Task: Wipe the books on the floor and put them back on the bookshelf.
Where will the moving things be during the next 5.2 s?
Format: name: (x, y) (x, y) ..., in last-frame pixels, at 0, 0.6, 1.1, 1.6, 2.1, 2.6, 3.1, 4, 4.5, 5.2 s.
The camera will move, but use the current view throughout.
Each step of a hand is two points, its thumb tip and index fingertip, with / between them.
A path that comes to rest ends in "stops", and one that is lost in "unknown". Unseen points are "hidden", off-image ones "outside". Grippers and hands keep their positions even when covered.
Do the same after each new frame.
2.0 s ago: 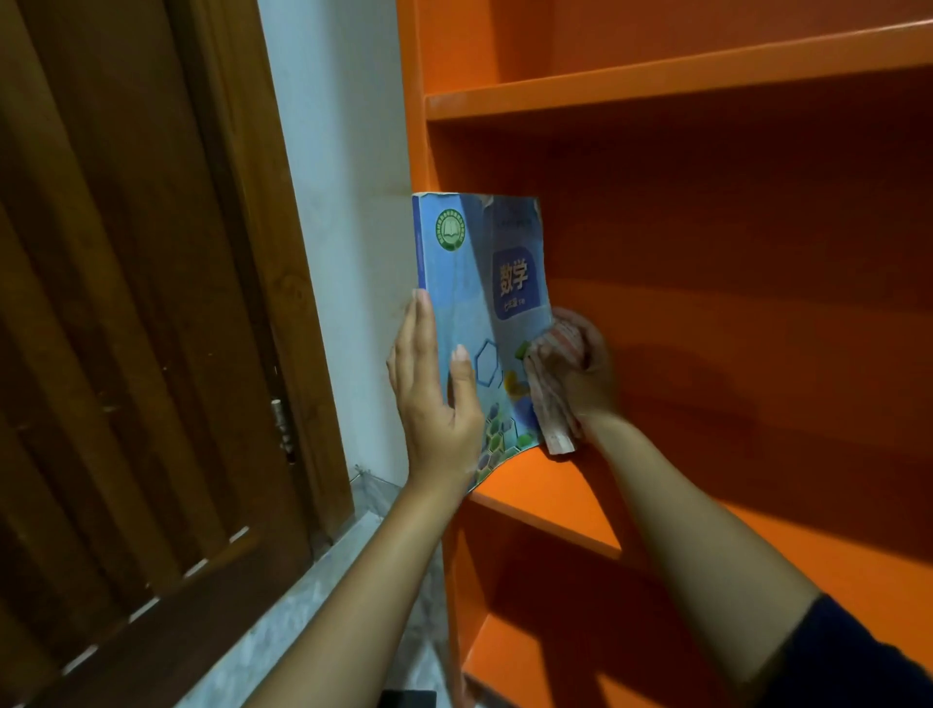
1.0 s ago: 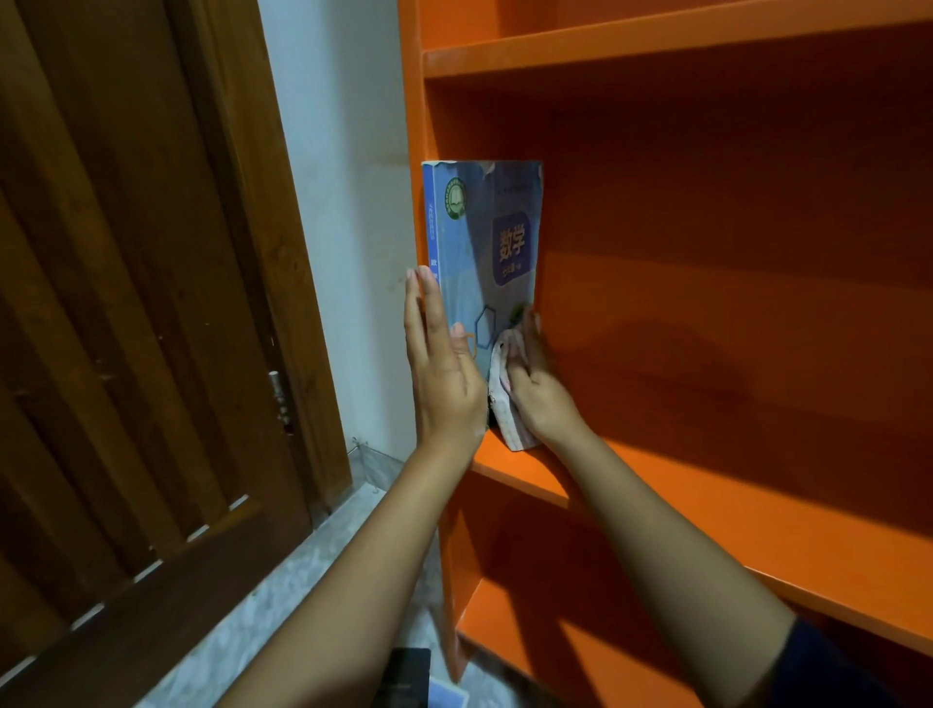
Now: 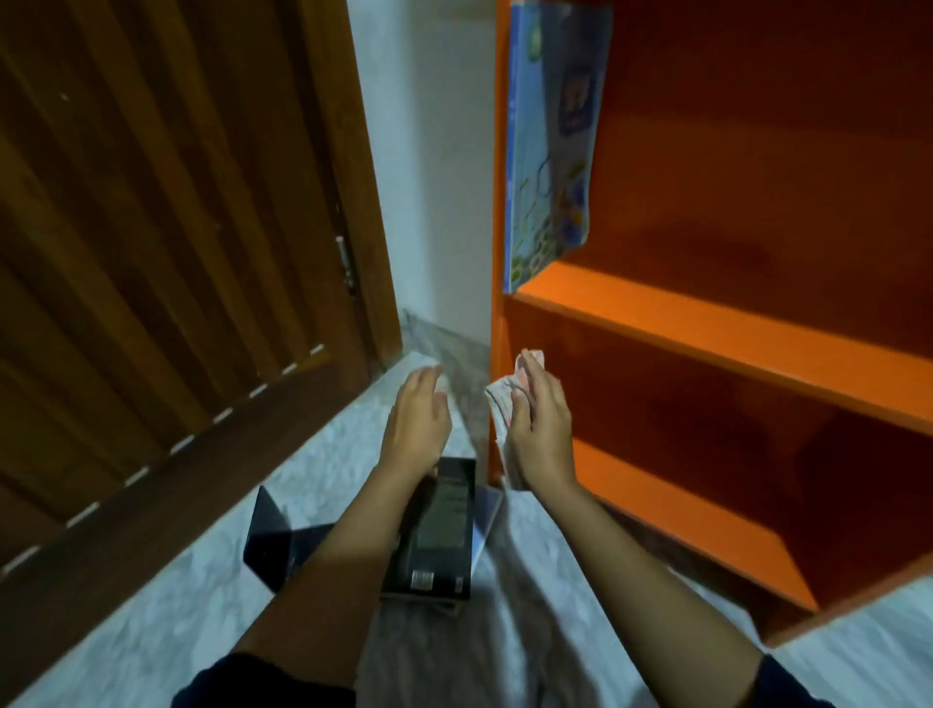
white and pink cloth: (507, 409) (456, 553) (457, 584) (500, 481) (586, 441) (522, 397) (535, 383) (474, 336) (563, 430) (571, 434)
black Cyber Law book: (437, 528) (428, 536) (428, 553) (448, 424) (481, 360) (521, 376) (501, 349) (508, 338) (499, 323) (486, 330)
left hand: (440, 386)/(439, 361) (414, 523)/(393, 505) (402, 559)/(382, 523) (392, 436)/(380, 428) (410, 326)/(415, 278) (480, 340)/(485, 281) (445, 310)/(443, 252) (429, 272)/(424, 190) (417, 294)/(407, 216) (468, 277)/(437, 221)
right hand: (524, 391)/(522, 354) (449, 525)/(465, 508) (450, 559)/(457, 526) (498, 451)/(492, 398) (571, 386)/(592, 316) (545, 363)/(566, 259) (556, 365)/(579, 308) (500, 324)/(478, 231) (593, 375)/(617, 322) (538, 406)/(577, 329)

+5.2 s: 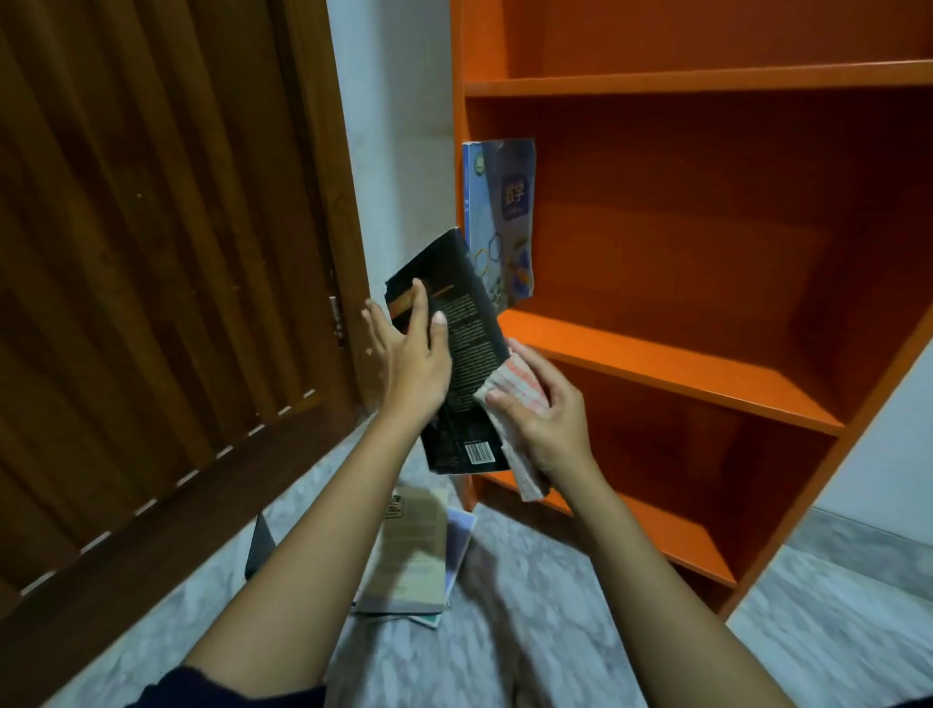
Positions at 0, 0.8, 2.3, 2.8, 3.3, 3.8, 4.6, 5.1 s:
white and pink cloth: (510, 409) (476, 392) (605, 332) (593, 305) (571, 315) (521, 307) (513, 309) (488, 364)
black Cyber Law book: hidden (456, 369) (593, 180) (560, 195) (552, 197) (554, 182) (528, 195) (532, 128)
left hand: (439, 310)/(418, 275) (420, 320)/(407, 290) (486, 190)/(454, 155) (486, 210)/(463, 179) (490, 227)/(464, 190) (489, 239)/(469, 202) (487, 244)/(472, 205) (448, 350)/(439, 319)
right hand: (488, 392)/(509, 340) (482, 364)/(506, 320) (632, 300)/(641, 271) (618, 276)/(628, 249) (593, 283)/(597, 258) (535, 271)/(535, 253) (524, 274)/(523, 255) (501, 332)/(495, 312)

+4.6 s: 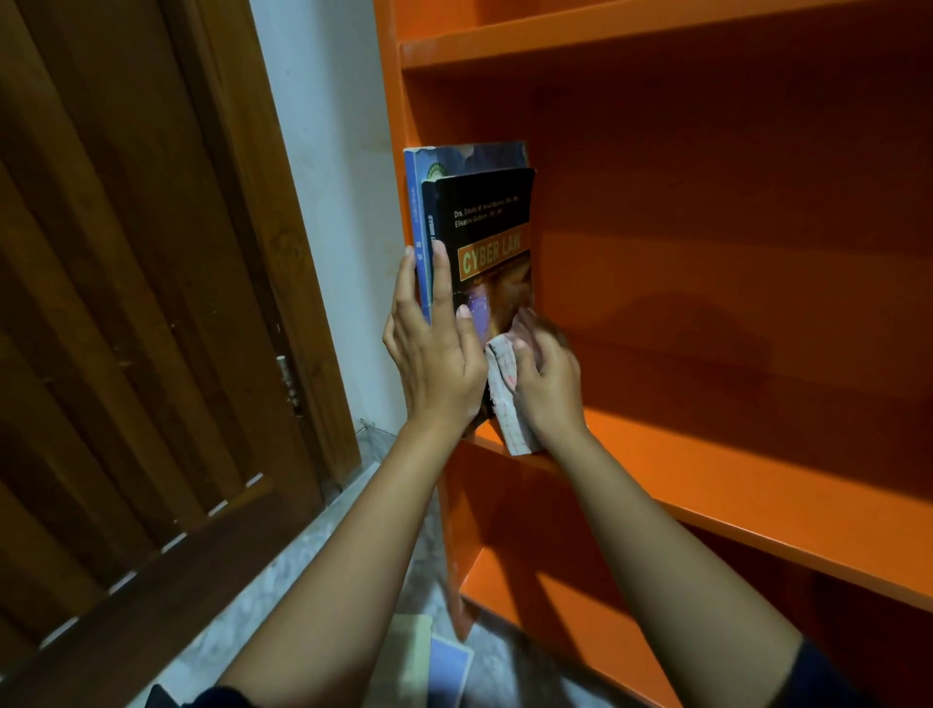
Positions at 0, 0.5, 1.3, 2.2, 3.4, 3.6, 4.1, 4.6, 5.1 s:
white and pink cloth: (507, 391) (467, 499) outside outside outside outside outside outside (453, 696)
pale green Hukum Telematika book: (401, 663) (401, 663) outside outside (496, 399) (508, 399) (500, 434) (503, 471) (489, 469)
left hand: (459, 306)/(431, 247) (404, 470)/(392, 417) outside/(327, 688) outside (359, 534)/(350, 420) (331, 525)/(319, 388) (310, 520)/(335, 416) (374, 561)/(394, 466) (324, 558)/(326, 473)
right hand: (521, 340)/(520, 310) (485, 446)/(476, 411) outside/(404, 682) outside/(429, 705) (637, 649)/(670, 478) (695, 690)/(744, 498) (653, 670)/(650, 492) (506, 548)/(574, 380) (486, 560)/(493, 426)

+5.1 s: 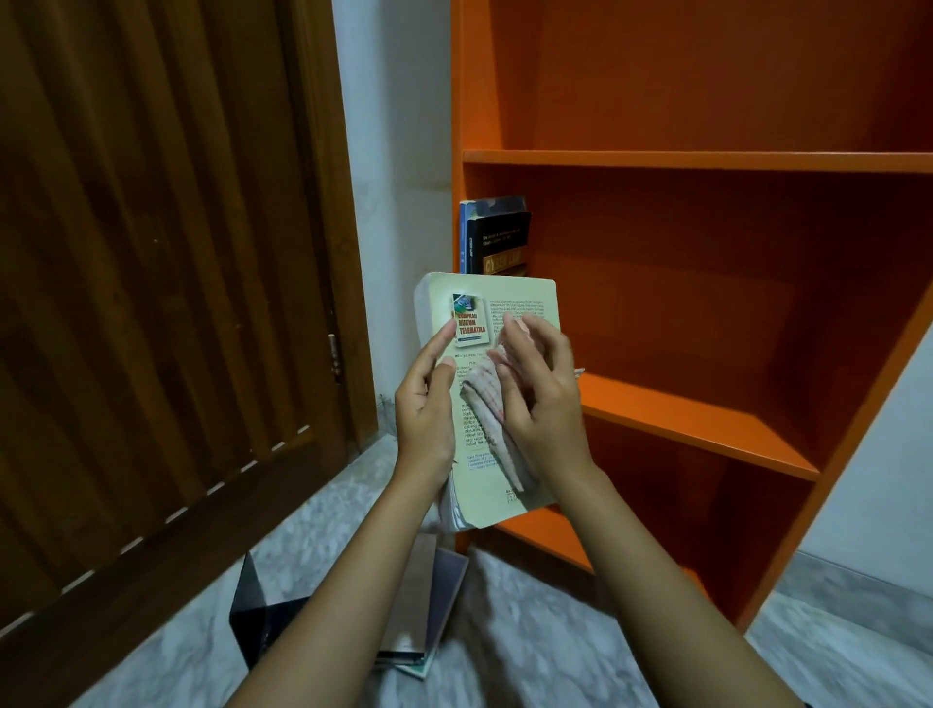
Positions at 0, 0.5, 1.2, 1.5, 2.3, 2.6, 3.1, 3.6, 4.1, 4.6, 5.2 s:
white and pink cloth: (493, 412) (480, 403) (503, 295) (460, 411) (544, 444) (525, 417) (507, 416) (462, 414) (494, 298) (527, 356) (538, 431)
pale green Hukum Telematika book: (493, 399) (473, 386) (492, 394) (480, 390) (472, 375) (477, 347) (471, 335) (495, 366) (502, 408) (489, 399) (479, 358)
left hand: (448, 360)/(456, 324) (434, 349)/(438, 313) (443, 344)/(444, 303) (426, 362)/(419, 320) (406, 334)/(408, 299) (459, 300)/(441, 260) (473, 303)/(408, 267) (443, 291)/(402, 228) (443, 313)/(415, 258) (438, 310)/(403, 260) (431, 276)/(391, 231)
right hand: (506, 365)/(512, 314) (488, 382)/(506, 340) (514, 279)/(522, 239) (459, 408)/(456, 353) (505, 426)/(523, 368) (491, 412)/(533, 337) (511, 443)/(498, 360) (431, 423)/(470, 343) (466, 300)/(486, 229) (526, 316)/(531, 285) (530, 400)/(543, 361)

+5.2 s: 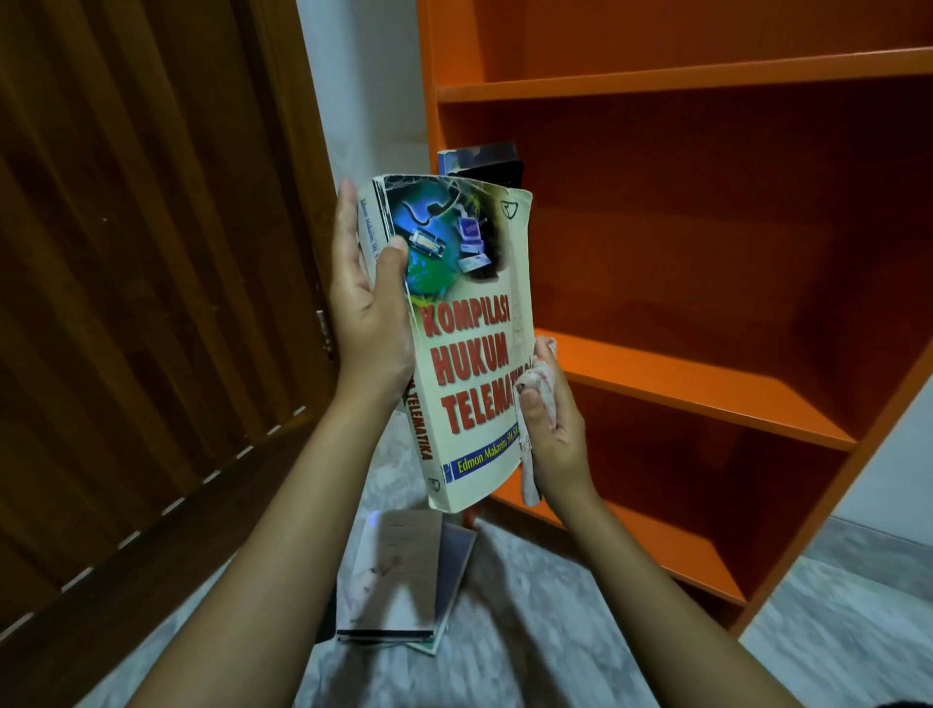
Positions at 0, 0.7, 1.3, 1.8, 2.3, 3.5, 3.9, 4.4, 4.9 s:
white and pink cloth: (534, 416) (587, 292) (550, 274) (541, 272) (533, 269) (468, 445) (441, 552) (438, 572) (443, 586)
pale green Hukum Telematika book: (459, 339) (533, 240) (519, 261) (510, 259) (502, 257) (510, 260) stops
white book with face illustration: (392, 574) (392, 574) (392, 574) (392, 574) (392, 574) (392, 574) (392, 574) (407, 593) (411, 602)
left hand: (394, 243)/(344, 189) (497, 194)/(458, 150) (506, 218)/(481, 182) unknown
right hand: (522, 383)/(537, 335) (590, 255)/(598, 252) (548, 261)/(562, 252) unknown

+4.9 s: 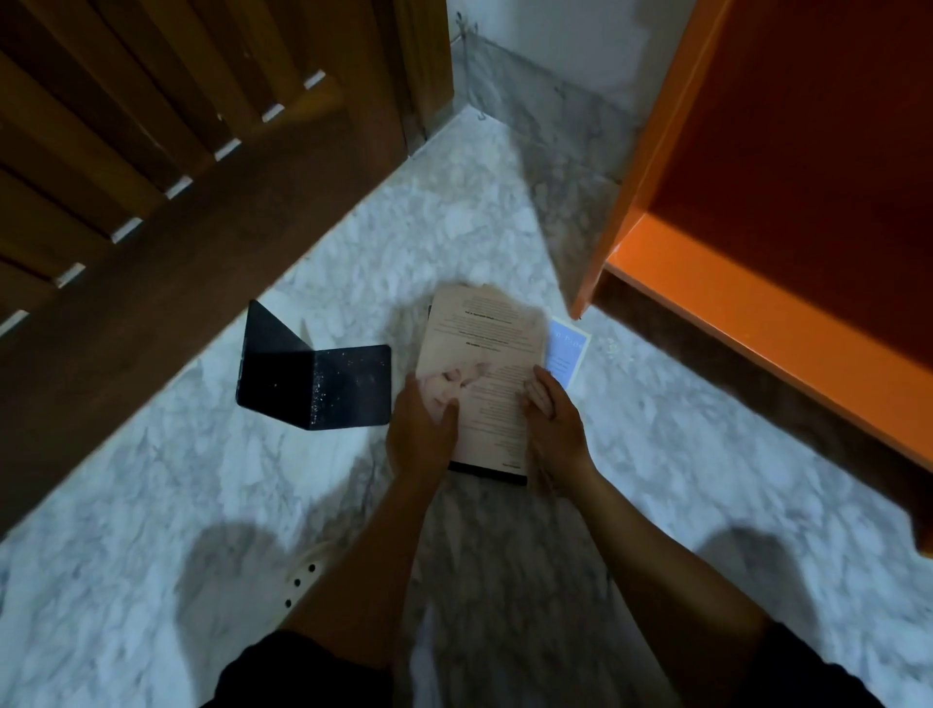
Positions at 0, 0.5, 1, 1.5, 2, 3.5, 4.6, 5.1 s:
white and pink cloth: (538, 401) (556, 356) (807, 361) hidden hidden hidden hidden hidden
white book with face illustration: (480, 380) (475, 323) (547, 180) (645, 112) (609, 86) outside outside outside
left hand: (455, 397)/(415, 372) (444, 350)/(396, 309) (480, 187)/outside unknown
right hand: (520, 398)/(534, 369) (542, 357)/(552, 320) (813, 254)/(840, 130) unknown

